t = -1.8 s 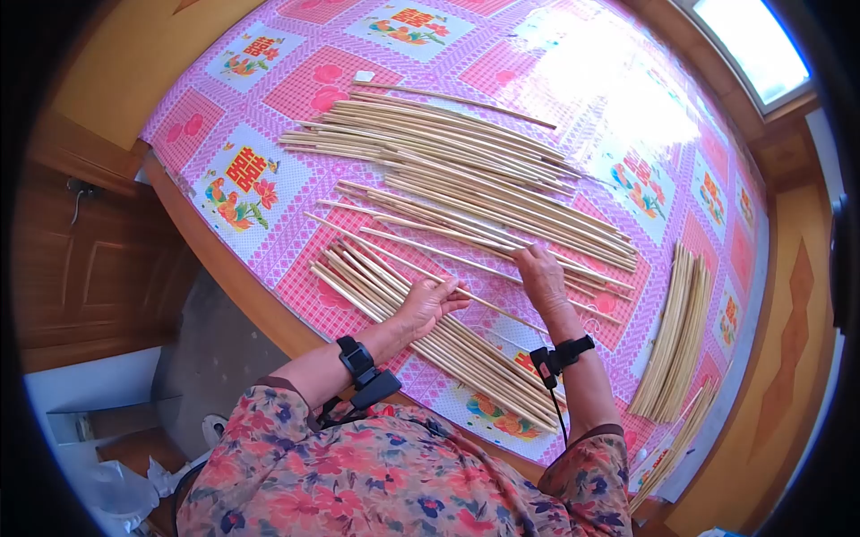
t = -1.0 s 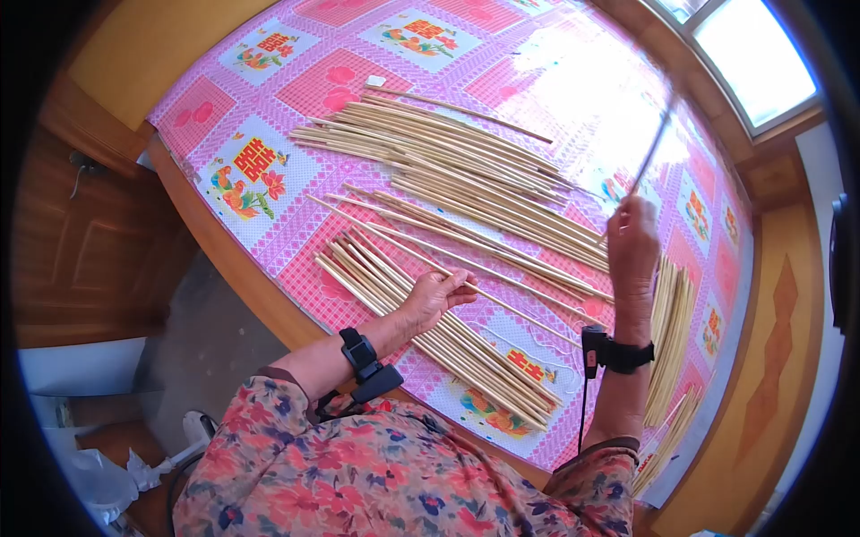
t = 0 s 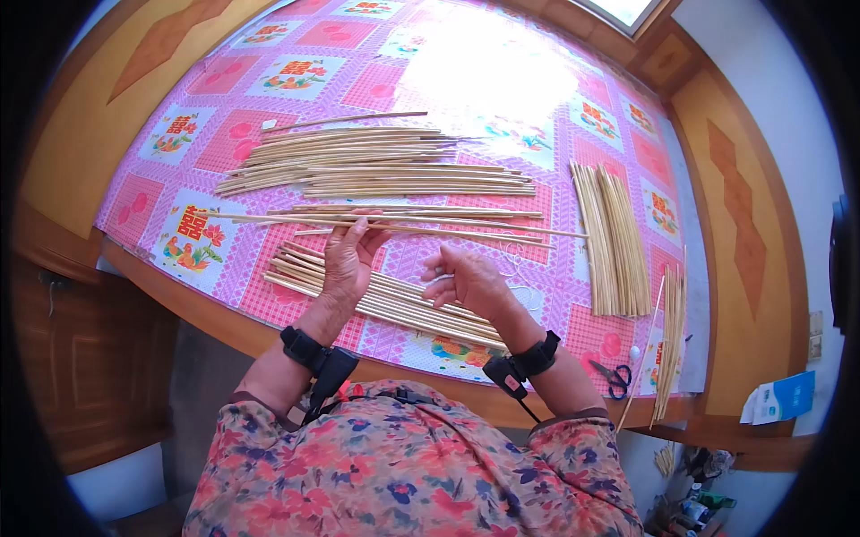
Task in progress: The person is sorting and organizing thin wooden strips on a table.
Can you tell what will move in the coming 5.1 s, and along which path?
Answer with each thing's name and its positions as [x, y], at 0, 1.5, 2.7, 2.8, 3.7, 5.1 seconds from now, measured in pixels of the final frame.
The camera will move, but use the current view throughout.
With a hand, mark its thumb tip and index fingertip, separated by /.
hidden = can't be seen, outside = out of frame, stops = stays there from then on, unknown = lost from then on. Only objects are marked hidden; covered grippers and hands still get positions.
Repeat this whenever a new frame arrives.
thin wooden strip: [376, 226] [409, 269] [374, 258] [374, 257] [381, 254] [419, 240]
thin wooden strip: [400, 219] [413, 267] [378, 256] [378, 255] [386, 252] [424, 236]
left hand: [361, 217]/[364, 207] [336, 254]/[342, 254] [354, 246]/[364, 250] [359, 248]/[369, 250] [369, 243]/[379, 248] [370, 233]/[378, 225]
right hand: [446, 248]/[426, 257] [504, 267]/[495, 268] [516, 277]/[511, 275] [519, 276]/[512, 277] [477, 271]/[474, 263] [486, 236]/[471, 250]

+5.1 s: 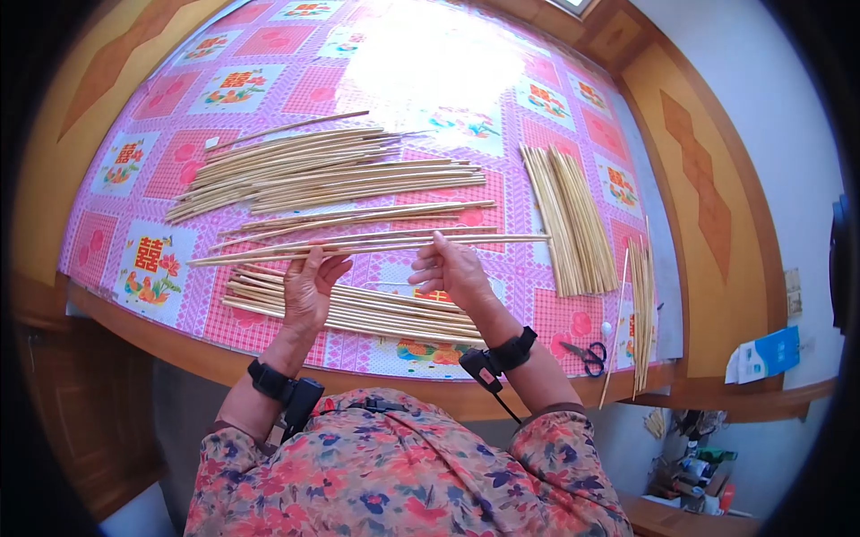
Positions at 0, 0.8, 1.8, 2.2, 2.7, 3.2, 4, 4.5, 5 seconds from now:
thin wooden strip: [365, 248] [381, 270] [340, 271] [333, 271] [337, 273] [355, 276] [357, 278] [357, 277] [364, 283]
thin wooden strip: [371, 243] [387, 265] [344, 268] [338, 268] [342, 271] [360, 275] [361, 276] [362, 276] [367, 280]
left hand: [315, 248]/[322, 238] [303, 265]/[311, 259] [307, 261]/[316, 263] [307, 263]/[318, 264] [308, 260]/[318, 264] [339, 265]/[348, 269] [340, 266]/[352, 271] [336, 304]/[341, 291] [344, 310]/[348, 279]
right hand: [434, 235]/[421, 251] [472, 257]/[460, 254] [480, 274]/[470, 274] [480, 280]/[471, 279] [475, 282]/[469, 283] [478, 282]/[470, 284] [380, 282]/[374, 270] [379, 283]/[373, 273] [375, 285]/[367, 276]

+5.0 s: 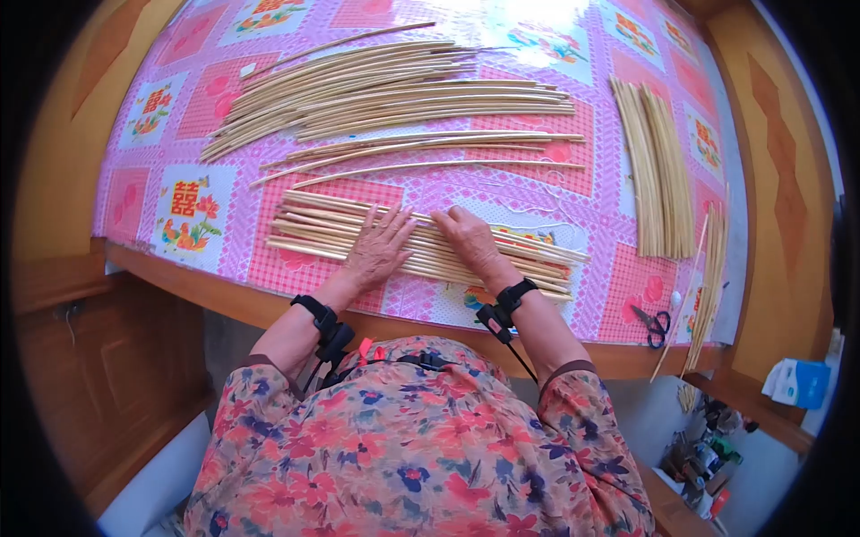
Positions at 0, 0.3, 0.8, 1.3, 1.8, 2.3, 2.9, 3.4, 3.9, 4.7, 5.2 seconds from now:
right hand: [445, 224]/[436, 213] [444, 223]/[439, 213] [440, 224]/[434, 213] [441, 222]/[432, 212] [438, 221]/[430, 211] [440, 220]/[433, 210] [441, 221]/[435, 210] [439, 220]/[431, 210] [434, 220]/[428, 209] [434, 217]/[429, 206] [443, 221]/[434, 195]

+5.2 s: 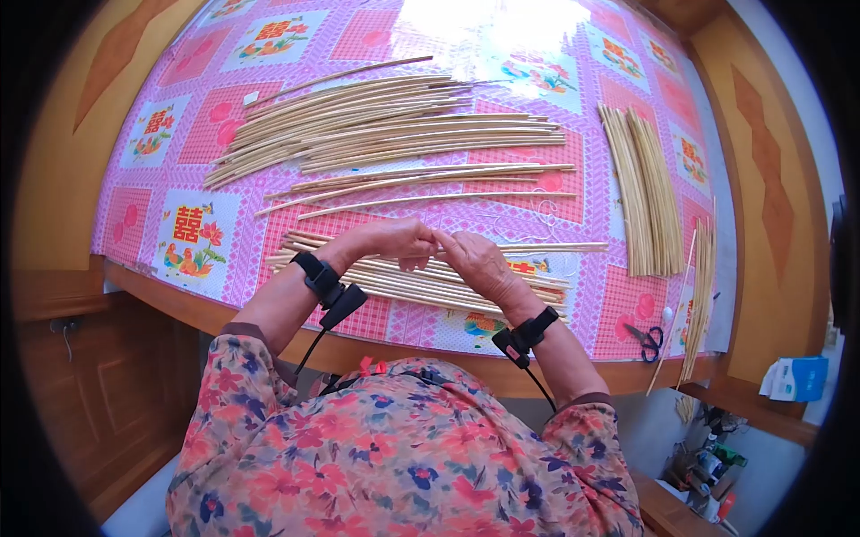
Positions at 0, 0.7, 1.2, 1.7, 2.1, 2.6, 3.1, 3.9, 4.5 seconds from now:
thin wooden strip: [438, 248] [431, 219] [436, 218] [453, 223] [462, 236] [455, 237] [453, 244] [451, 250] [451, 253]
thin wooden strip: [442, 246] [432, 213] [437, 214] [454, 218] [464, 230] [455, 232] [453, 239] [451, 244] [452, 247]
white string: [513, 224] [513, 224] [500, 210] [514, 239] [514, 233] [515, 240] [515, 241] [514, 260] [517, 259]
left hand: [436, 247]/[431, 256] [422, 221]/[420, 238] [429, 220]/[429, 236] [446, 223]/[450, 240] [453, 237]/[457, 253] [445, 239]/[452, 257] [443, 245]/[450, 262] [440, 252]/[448, 269] [439, 259]/[445, 274]
right hand: [445, 253]/[437, 229] [486, 245]/[486, 240] [493, 215]/[494, 213] [482, 248]/[482, 249] [467, 259]/[468, 261] [473, 268]/[461, 258] [474, 277]/[455, 260] [471, 281]/[452, 264] [468, 288]/[449, 267]

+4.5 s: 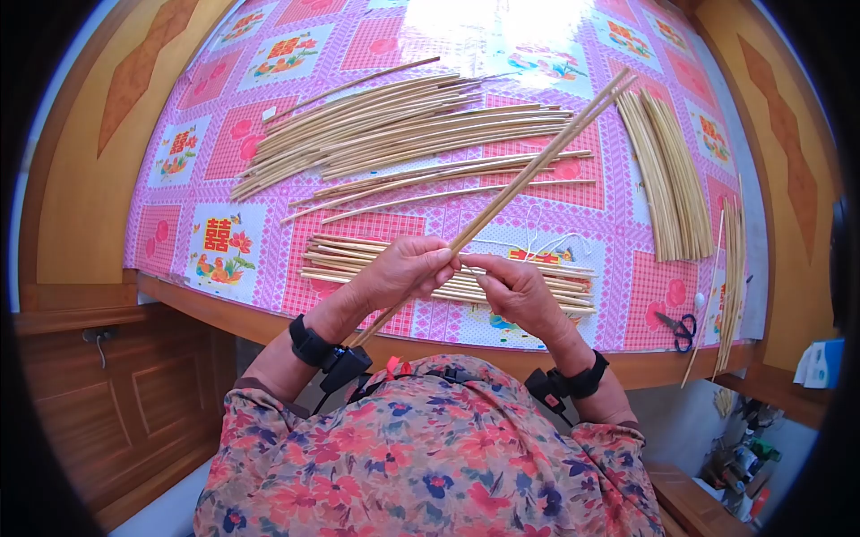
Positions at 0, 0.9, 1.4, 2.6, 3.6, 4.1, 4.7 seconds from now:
thin wooden strip: [461, 242] [456, 253] [456, 249] [451, 242] [462, 257] [464, 262] [472, 244]
thin wooden strip: [462, 236] [458, 247] [457, 244] [453, 238] [465, 252] [467, 257] [475, 239]
white string: [533, 247] [515, 246] [512, 246] [508, 246] [517, 248] [512, 248] [522, 246]
left hand: [449, 248]/[457, 264] [445, 259]/[453, 274] [443, 255]/[452, 272] [441, 249]/[450, 267] [457, 267]/[450, 289] [455, 271]/[447, 294] [461, 255]/[457, 275]
right hand: [480, 276]/[460, 256] [469, 279]/[458, 266] [468, 270]/[459, 263] [465, 262]/[461, 263] [478, 274]/[472, 271] [468, 271]/[463, 267] [462, 239]/[459, 245]

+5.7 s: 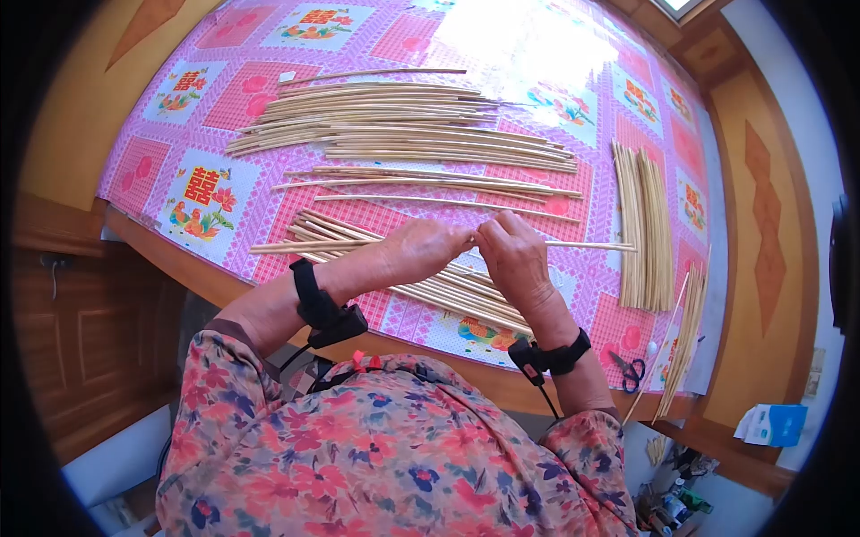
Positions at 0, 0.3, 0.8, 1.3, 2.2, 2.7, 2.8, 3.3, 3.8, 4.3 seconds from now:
thin wooden strip: [454, 243] [461, 228] [462, 233] [443, 239] [446, 227] [444, 230] [437, 233] [447, 231] [434, 235] [425, 241]
thin wooden strip: [458, 240] [464, 225] [465, 230] [447, 238] [450, 224] [448, 229] [441, 232] [450, 229] [438, 234] [429, 239]
white string: [481, 266] [478, 259] [487, 261] [521, 225] [479, 253] [480, 235] [518, 199] [524, 199] [503, 201] [510, 197]
left hand: [471, 246]/[462, 239] [478, 229]/[467, 225] [491, 235]/[471, 233] [454, 241]/[442, 240] [454, 238]/[445, 237] [461, 235]/[446, 232] [453, 238]/[439, 235] [460, 238]/[449, 235] [452, 241]/[439, 238] [438, 246]/[430, 244]
right hand: [482, 232]/[490, 234] [488, 210]/[495, 215] [497, 212]/[503, 215] [616, 164]/[597, 164] [475, 239]/[474, 230] [508, 201]/[512, 197] [572, 153]/[573, 151] [470, 233]/[471, 223] [520, 177]/[526, 176] [541, 161]/[548, 162]

